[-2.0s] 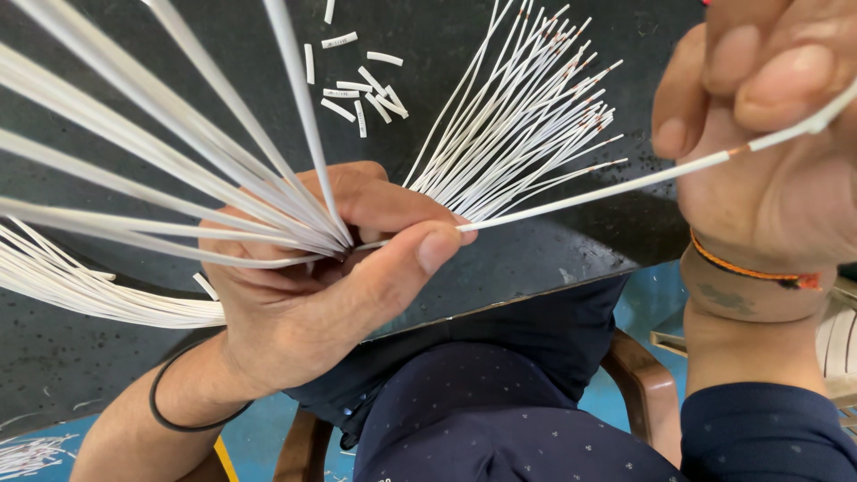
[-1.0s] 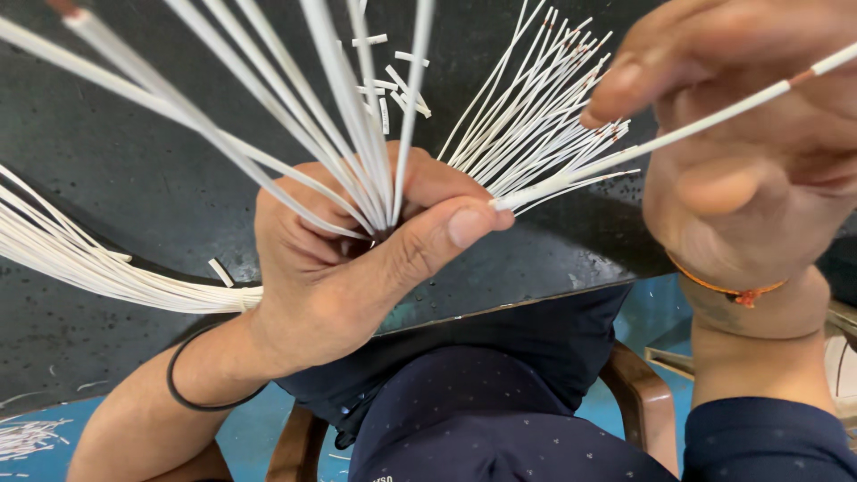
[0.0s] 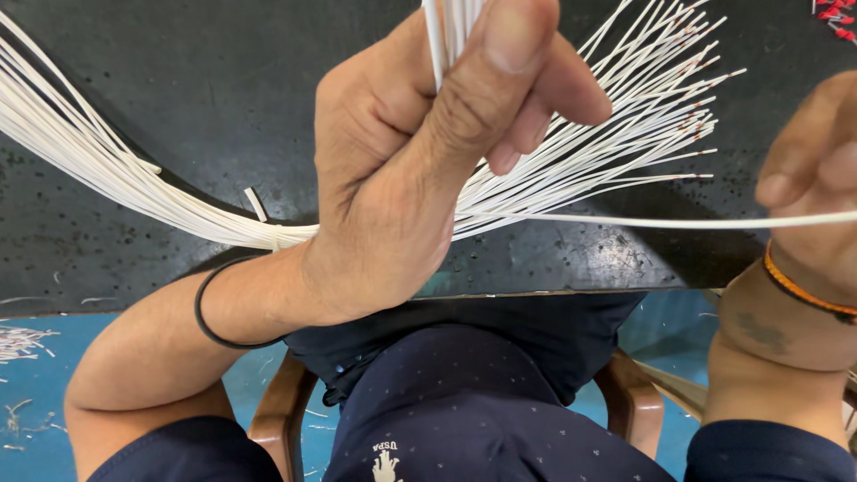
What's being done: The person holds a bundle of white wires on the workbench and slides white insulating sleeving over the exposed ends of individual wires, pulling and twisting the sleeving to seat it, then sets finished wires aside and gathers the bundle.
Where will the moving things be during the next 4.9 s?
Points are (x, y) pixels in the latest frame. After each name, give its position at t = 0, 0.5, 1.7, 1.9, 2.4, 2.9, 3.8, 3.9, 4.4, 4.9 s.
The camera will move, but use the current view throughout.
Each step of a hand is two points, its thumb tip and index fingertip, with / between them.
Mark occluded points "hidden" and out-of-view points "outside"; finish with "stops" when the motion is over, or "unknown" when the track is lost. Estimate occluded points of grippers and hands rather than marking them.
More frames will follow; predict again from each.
bundle of white wires: (453, 40) (589, 103) (507, 119) (511, 119) (496, 109) (492, 101) (471, 104) (468, 107) (478, 116) (482, 114)
single white wire: hidden hidden (793, 66) (793, 81) (800, 45) (787, 30) outside (855, 99) (851, 116) outside
short white sleeve: hidden hidden hidden hidden (649, 4) (773, 124) outside outside outside outside
left hand: (509, 86)/(575, 115) (612, 150)/(653, 176) (617, 146)/(619, 144) (613, 159)/(619, 151) (617, 125)/(633, 123) (614, 102)/(624, 97) (622, 133)/(613, 134) (600, 146)/(597, 140) (596, 157)/(596, 151) (600, 155)/(599, 148)
right hand: outside/(819, 174) (782, 122)/(770, 136) (545, 96)/(544, 49) (514, 102)/(518, 43) (655, 43)/(667, 22) (744, 121)/(768, 85) outside outside outside outside

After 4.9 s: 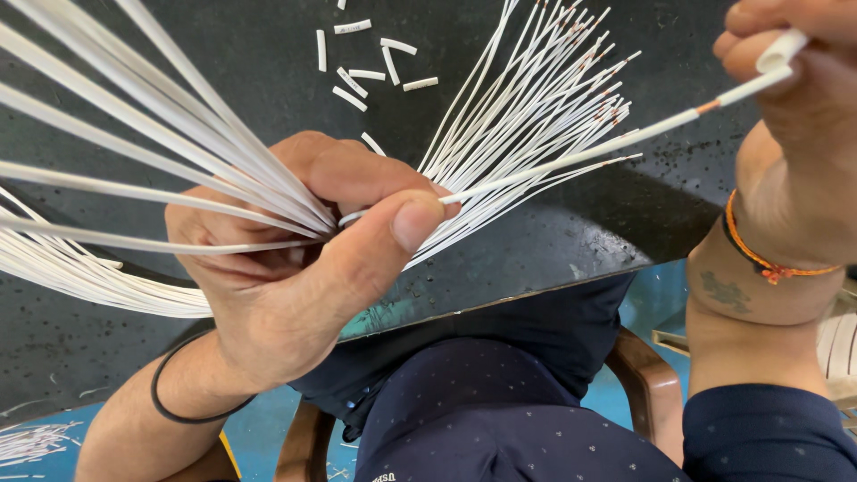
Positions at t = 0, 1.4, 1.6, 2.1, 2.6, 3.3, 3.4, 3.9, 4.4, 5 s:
bundle of white wires: (288, 204) (345, 169) (365, 182) (379, 182) (253, 144) (239, 150) (236, 150) (379, 149) (488, 190) (351, 187)
single white wire: (616, 143) (657, 106) (681, 130) (636, 156) (541, 245) (566, 230) (568, 247) hidden hidden hidden
short white sleeve: (781, 52) (590, 127) (613, 147) (531, 184) (603, 237) hidden hidden hidden hidden hidden
left hand: (412, 209)/(415, 201) (436, 194)/(456, 185) (467, 203)/(473, 206) (467, 212)/(474, 212) (274, 172)/(394, 185) (244, 171)/(388, 181) (252, 173)/(385, 174) (398, 180)/(471, 171) (487, 244)/(526, 216) (449, 213)/(466, 194)
right hand: (761, 71)/(741, 52) (644, 128)/(649, 90) (600, 150)/(613, 106) (574, 188)/(588, 120) (692, 253)/(676, 217) (703, 222)/(697, 202) (696, 234)/(690, 207) (606, 75)/(595, 80) (543, 173)/(556, 148) (561, 139)/(558, 123)

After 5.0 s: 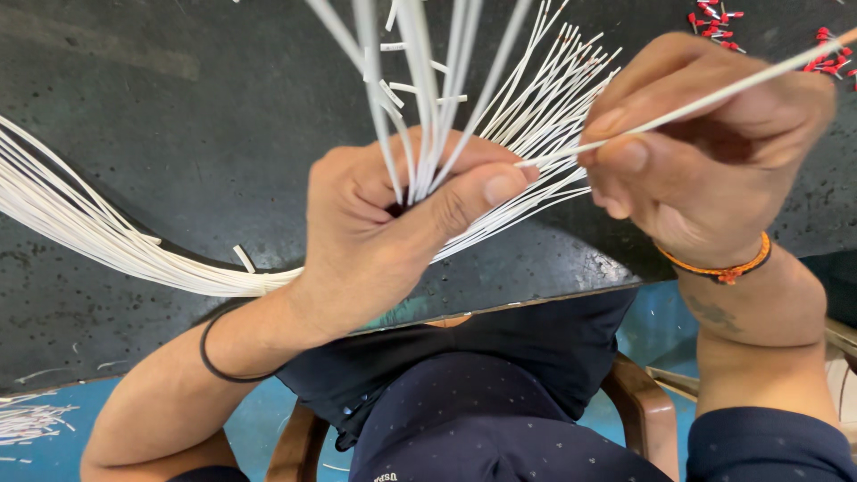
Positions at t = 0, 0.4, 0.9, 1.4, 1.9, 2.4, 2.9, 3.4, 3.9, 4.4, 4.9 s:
bundle of white wires: (418, 161) (373, 130) (378, 156) (354, 141) (360, 144) (363, 157) (346, 164) (349, 163) (345, 162) (345, 157) (382, 144)
single white wire: (683, 111) (520, 71) (559, 94) (536, 71) (547, 80) (604, 93) (644, 177) (636, 164) (623, 174) (603, 161) (719, 83)
short white sleeve: (453, 99) (483, 120) (529, 151) (587, 190) (584, 166) (652, 109) (810, 81) (774, 115) (801, 138) (722, 141) (656, 105)
left hand: (504, 187)/(517, 175) (445, 132)/(471, 134) (462, 162)/(478, 155) (450, 136)/(468, 140) (453, 144)/(468, 143) (464, 164)/(478, 157) (440, 194)/(443, 189) (437, 186)/(437, 190) (434, 187)/(439, 190) (441, 171)/(438, 186) (482, 168)/(490, 166)
right hand: (603, 131)/(600, 118) (507, 120)/(500, 98) (470, 123)/(477, 108) (595, 196)/(614, 162) (613, 169)/(609, 106) (686, 110)/(685, 98) (741, 106)/(751, 84) (748, 115)/(765, 90) (749, 132)/(768, 101) (723, 156)/(736, 124) (670, 162)/(698, 118)

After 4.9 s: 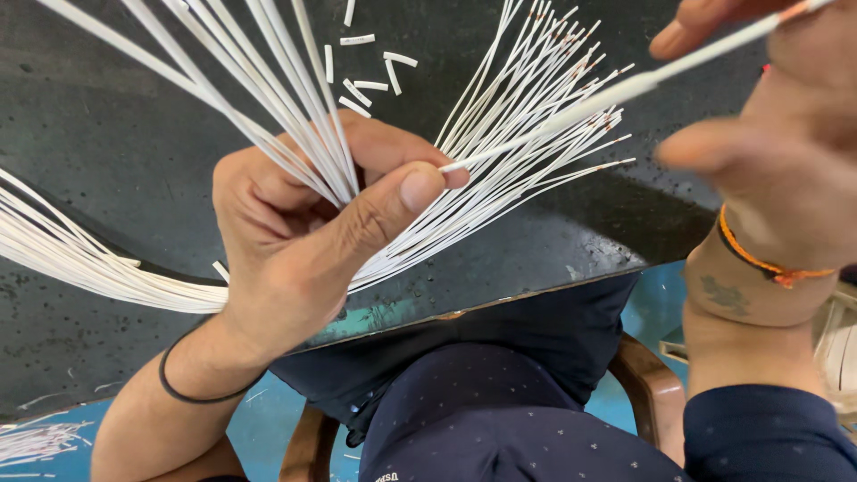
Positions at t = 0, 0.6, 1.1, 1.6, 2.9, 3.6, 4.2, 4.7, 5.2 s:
bundle of white wires: (319, 163) (350, 131) (234, 137) (261, 142) (415, 181) (342, 180) (346, 194) (287, 179) (287, 175)
single white wire: (669, 70) (624, 165) (609, 135) (593, 192) hidden hidden hidden hidden hidden
single white wire: hidden hidden hidden hidden (594, 124) (520, 115) (508, 129) (457, 87) (454, 89)
short white sleeve: (603, 99) (500, 193) (556, 154) hidden hidden hidden hidden hidden hidden
short white sleeve: (378, 152) (378, 152) (378, 152) (378, 152) (378, 152) hidden hidden (546, 91) (553, 165)
left hand: (428, 179)/(439, 175) (394, 165)/(451, 169) (304, 164)/(386, 161) (314, 155)/(407, 167) (477, 214)/(502, 193) (417, 177)/(441, 175) (425, 180)/(443, 179) (380, 157)/(406, 172) (382, 144)/(403, 161)
right hand: (635, 154)/(658, 106) (681, 150)/(682, 138) (699, 112)/(704, 131) (689, 164)/(713, 170) (564, 145)/(552, 134) (470, 162)/(473, 140) (367, 171)/(394, 163) (524, 97)/(541, 86) (533, 180)/(551, 120)

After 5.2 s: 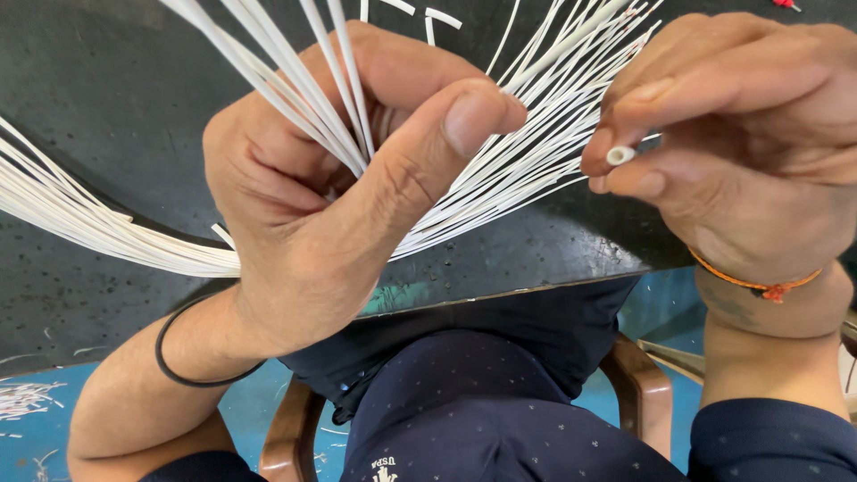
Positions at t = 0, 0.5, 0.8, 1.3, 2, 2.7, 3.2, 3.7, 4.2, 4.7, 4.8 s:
bundle of white wires: (341, 134) (340, 140) (332, 150) (328, 161) (324, 156) (326, 156) (333, 158) (394, 141) (451, 146) (321, 76) (308, 79)
single white wire: (565, 47) (578, 49) (678, 76) (678, 135) (652, 148) (646, 154) (639, 151) (715, 125) (747, 185) (600, 246) (605, 224)
short white sleeve: (620, 155) (637, 137) (835, 34) (837, 52) (833, 87) (833, 116) (782, 109) (808, 107) (627, 193) hidden hidden
left hand: (464, 107)/(479, 131) (466, 113)/(481, 137) (473, 156)/(469, 173) (455, 185)/(445, 187) (445, 172)/(436, 184) (453, 173)/(444, 180) (474, 175)/(464, 182) (509, 175)/(515, 182) (538, 200)/(548, 198) (407, 78)/(505, 129) (396, 79)/(495, 131)
right hand: (612, 170)/(649, 101) (651, 159)/(664, 104) (726, 129)/(746, 88) (783, 110)/(807, 76) (790, 116)/(814, 83) (820, 117)/(848, 83) (772, 133)/(812, 75) (747, 153)/(775, 53) (697, 231)/(699, 181) (763, 241)/(751, 211) (751, 248)/(737, 225)

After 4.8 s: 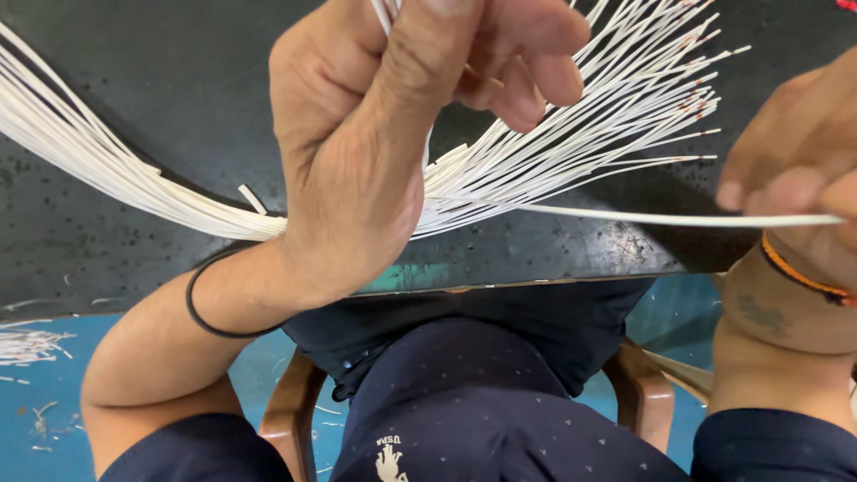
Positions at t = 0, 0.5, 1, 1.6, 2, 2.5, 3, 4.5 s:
bundle of white wires: (387, 16) outside (549, 60) (591, 113) (525, 122) (433, 66) outside (448, 109)
single white wire: (643, 218) (841, 97) hidden hidden hidden hidden hidden hidden
single white wire: hidden hidden hidden outside outside (768, 22) outside (789, 13)
left hand: (493, 15)/(568, 96) outside/(504, 89) (564, 149)/(595, 186) (603, 187)/(617, 210) (606, 180)/(628, 177) (550, 85)/(572, 101) (487, 38)/(586, 75) (580, 143)/(610, 115)
right hand: (801, 253)/(787, 229) (759, 140)/(774, 115) (654, 122)/(679, 32) (679, 150)/(690, 128) (710, 130)/(713, 107) (617, 27)/(634, 4) (498, 32)/(515, 19) (767, 84)/(778, 23)

